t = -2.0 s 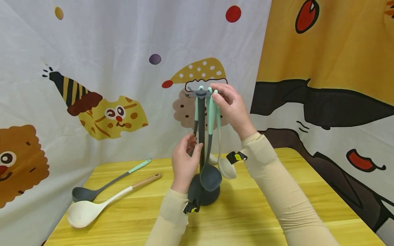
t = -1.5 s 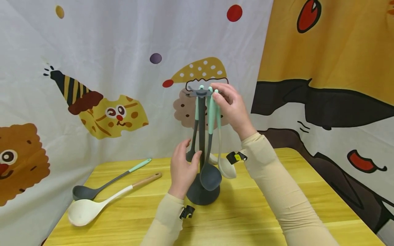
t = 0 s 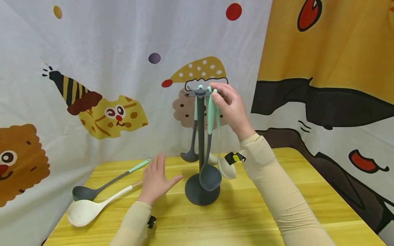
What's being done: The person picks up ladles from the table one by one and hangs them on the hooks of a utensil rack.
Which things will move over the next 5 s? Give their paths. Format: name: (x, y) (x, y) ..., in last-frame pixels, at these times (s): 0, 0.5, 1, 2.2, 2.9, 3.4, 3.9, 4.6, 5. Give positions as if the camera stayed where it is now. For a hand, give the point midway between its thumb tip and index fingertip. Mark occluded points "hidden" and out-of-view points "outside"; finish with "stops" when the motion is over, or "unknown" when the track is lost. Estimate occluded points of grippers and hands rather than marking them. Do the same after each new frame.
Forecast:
white ladle with wooden handle: (114, 197) (114, 197) (114, 197) (117, 192) (128, 178) (142, 169) (152, 159) (160, 152) (162, 150)
left hand: (173, 165) (159, 170) (150, 178) (134, 188) (142, 173) (149, 163) (158, 156) (165, 148) (167, 145)

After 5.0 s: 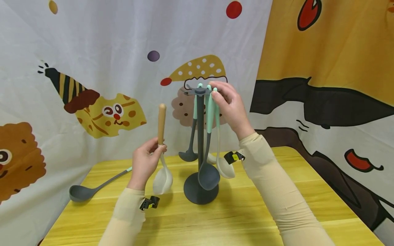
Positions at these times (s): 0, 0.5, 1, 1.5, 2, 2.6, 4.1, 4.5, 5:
white ladle with wooden handle: (161, 149) (164, 143) (169, 137) (175, 134) (177, 135) (181, 134) stops
left hand: (166, 144) (169, 138) (173, 133) (179, 130) (182, 130) (187, 131) (164, 142) (159, 146) (153, 151)

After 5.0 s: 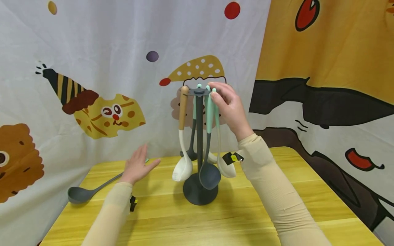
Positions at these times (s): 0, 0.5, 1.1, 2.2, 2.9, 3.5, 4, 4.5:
gray ladle with mint handle: (107, 182) (107, 182) (107, 182) (110, 181) (113, 184) (121, 175) (127, 168) (135, 161)
left hand: (153, 152) (142, 158) (132, 165) (117, 182) (116, 183) (125, 175) (131, 168) (137, 163)

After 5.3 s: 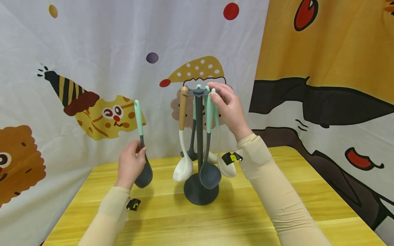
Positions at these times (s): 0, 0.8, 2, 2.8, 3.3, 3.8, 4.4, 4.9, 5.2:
gray ladle with mint handle: (142, 145) (157, 135) (192, 145) (197, 146) stops
left hand: (145, 149) (162, 143) (195, 154) (200, 155) (201, 155) (200, 153) (197, 155) (191, 162) (188, 166)

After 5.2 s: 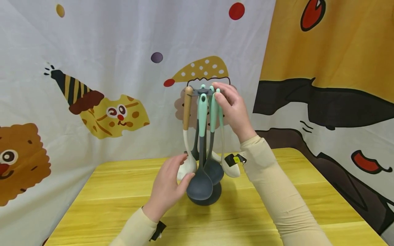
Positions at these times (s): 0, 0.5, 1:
left hand: (191, 166) (186, 170) (176, 167)
right hand: (215, 89) (217, 88) (223, 102)

